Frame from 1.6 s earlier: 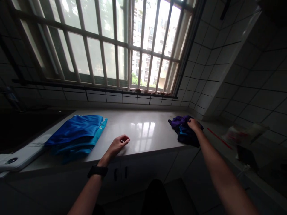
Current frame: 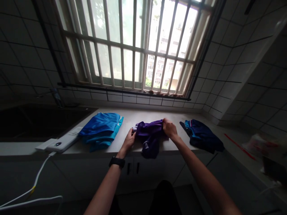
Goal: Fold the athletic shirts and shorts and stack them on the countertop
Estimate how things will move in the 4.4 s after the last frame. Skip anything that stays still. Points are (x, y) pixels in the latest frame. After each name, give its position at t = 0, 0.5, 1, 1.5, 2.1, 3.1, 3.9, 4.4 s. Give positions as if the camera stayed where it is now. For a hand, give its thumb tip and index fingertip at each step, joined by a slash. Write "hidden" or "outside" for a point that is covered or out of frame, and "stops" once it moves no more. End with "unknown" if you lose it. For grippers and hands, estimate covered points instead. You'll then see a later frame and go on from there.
purple athletic shirt: (150, 134) (157, 135) stops
left hand: (138, 131)/(137, 131) (144, 138)/(143, 136) (144, 139)/(142, 138) (144, 139)/(142, 138) (144, 139)/(142, 138) (142, 142)/(145, 142) (143, 142)/(145, 142) (144, 140)/(145, 138)
right hand: (164, 125)/(161, 124) (168, 134)/(166, 132) stops

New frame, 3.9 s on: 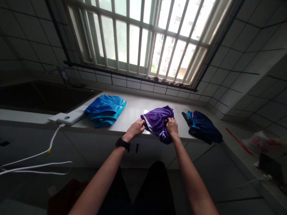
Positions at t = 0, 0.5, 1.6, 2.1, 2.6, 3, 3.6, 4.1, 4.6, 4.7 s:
purple athletic shirt: (158, 121) (157, 121) (157, 117) (159, 105) (154, 104) (154, 121) (153, 119) (153, 126) (143, 131) (138, 134)
left hand: (143, 126)/(146, 127) (144, 125)/(146, 123) (140, 117)/(137, 119) (147, 126)/(144, 117) (141, 121)/(143, 119) (142, 117)/(143, 117) (144, 123)/(144, 119) (145, 126)/(142, 113) (139, 123)/(139, 122) (135, 111)/(133, 113)
right hand: (169, 122)/(167, 119) (169, 123)/(167, 121) (168, 102)/(166, 100) (171, 69)/(174, 66) (168, 72)/(171, 67) (153, 133)/(155, 126) (162, 107)/(161, 108) (154, 124)/(153, 125) (171, 94)/(167, 100) (173, 96)/(169, 101)

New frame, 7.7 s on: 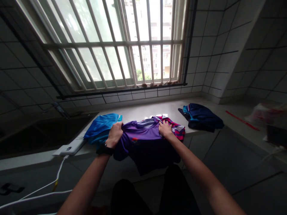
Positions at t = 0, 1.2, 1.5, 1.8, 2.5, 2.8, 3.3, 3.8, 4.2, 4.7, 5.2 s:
purple athletic shirt: (146, 140) (149, 138) (148, 138) (149, 136) (150, 136) (150, 136) (150, 136) (150, 136) (150, 136) (153, 135) (153, 136)
left hand: (120, 127)/(124, 127) (140, 128)/(140, 125) (140, 128)/(139, 124) (140, 126)/(139, 122) (140, 126)/(139, 123) (140, 126)/(139, 122) (140, 126)/(139, 122) (140, 126)/(139, 123) (140, 126)/(139, 122) (143, 124)/(142, 120) unknown
right hand: (159, 125)/(159, 123) (165, 117)/(164, 114) (154, 125)/(156, 122) (155, 123)/(156, 119) (187, 116)/(193, 111) (188, 115)/(189, 115) (167, 110)/(170, 118) (164, 123)/(164, 119) (160, 123)/(160, 118) (164, 120)/(165, 116) (165, 120)/(165, 116)

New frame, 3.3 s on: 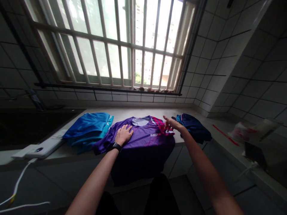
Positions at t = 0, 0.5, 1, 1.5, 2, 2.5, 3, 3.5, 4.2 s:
right hand: (163, 117)/(165, 126) (158, 130)/(157, 126) (154, 129)/(154, 124) (158, 127)/(159, 123) (159, 127)/(159, 123) unknown

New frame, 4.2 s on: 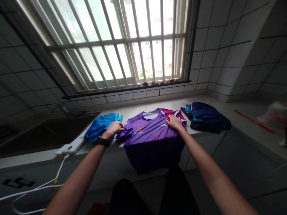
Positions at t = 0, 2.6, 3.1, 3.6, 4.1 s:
left hand: (125, 129)/(123, 129) (136, 131)/(136, 128) (134, 125)/(132, 121) (133, 117)/(131, 115) (131, 116)/(128, 116)
right hand: (166, 120)/(167, 116) (165, 115)/(164, 116) (172, 116)/(174, 113) (168, 114)/(168, 112) (170, 118)/(170, 117)

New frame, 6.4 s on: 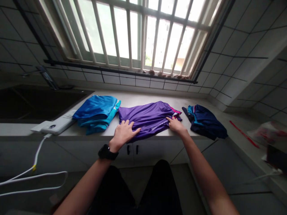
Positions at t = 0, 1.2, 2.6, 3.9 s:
purple athletic shirt: (148, 119) (153, 122) (148, 118) (150, 121)
left hand: (140, 129)/(134, 124) (128, 135)/(136, 133) (142, 124)/(139, 118) (139, 107)/(138, 99)
right hand: (166, 123)/(164, 117) (160, 144)/(155, 136) (157, 123)/(154, 119) (167, 112)/(165, 104)

